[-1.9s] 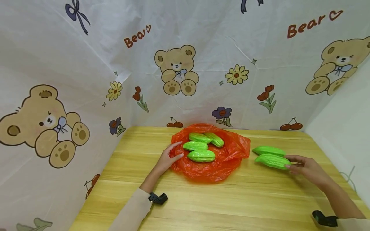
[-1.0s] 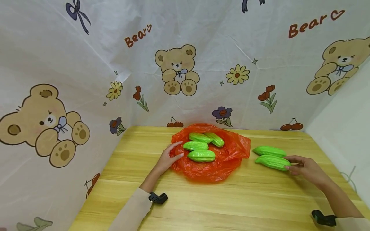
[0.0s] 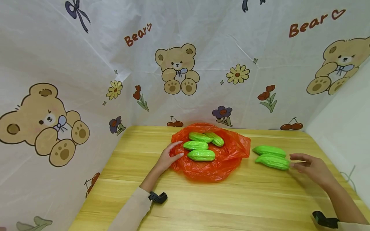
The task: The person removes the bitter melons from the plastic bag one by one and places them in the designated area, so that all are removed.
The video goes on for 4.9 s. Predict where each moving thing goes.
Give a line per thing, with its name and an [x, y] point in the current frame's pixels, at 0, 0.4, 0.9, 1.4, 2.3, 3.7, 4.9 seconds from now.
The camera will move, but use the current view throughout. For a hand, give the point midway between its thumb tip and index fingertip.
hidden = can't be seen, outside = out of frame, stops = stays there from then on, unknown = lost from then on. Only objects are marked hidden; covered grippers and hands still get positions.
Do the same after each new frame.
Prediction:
right hand: [294, 161] [293, 156] [281, 151] [264, 157] [242, 162] [215, 151] [214, 149]

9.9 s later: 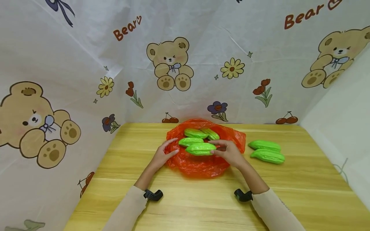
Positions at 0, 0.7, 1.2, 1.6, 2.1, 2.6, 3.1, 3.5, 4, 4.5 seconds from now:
green bitter melon: [201, 149] [205, 146] [208, 144] [209, 143] [209, 141] [214, 142] [222, 147] [231, 151] [240, 157] [248, 162]
right hand: [212, 147] [217, 145] [220, 143] [221, 141] [222, 140] [227, 141] [236, 146] [247, 150] [255, 156] [264, 162]

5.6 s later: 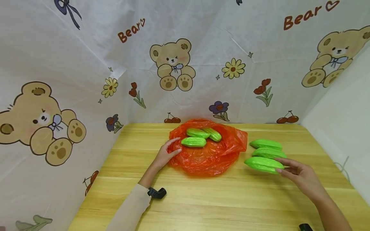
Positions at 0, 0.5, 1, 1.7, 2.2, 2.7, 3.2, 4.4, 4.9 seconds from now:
right hand: [280, 165] [283, 166] [286, 166] [286, 167] [287, 167] [287, 166] stops

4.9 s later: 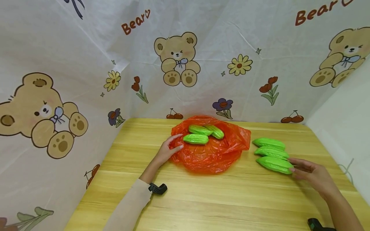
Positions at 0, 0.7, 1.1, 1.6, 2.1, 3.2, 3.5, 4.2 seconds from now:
right hand: [293, 165] [291, 159] [282, 156] [262, 154] [244, 150] [222, 147] [219, 144] [214, 139]

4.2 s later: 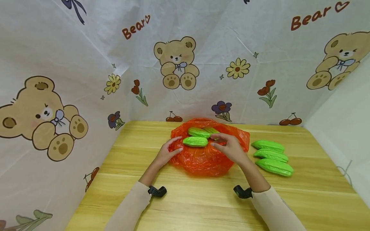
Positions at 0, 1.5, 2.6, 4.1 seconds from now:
right hand: [213, 141] [209, 142] [206, 144] [204, 144]

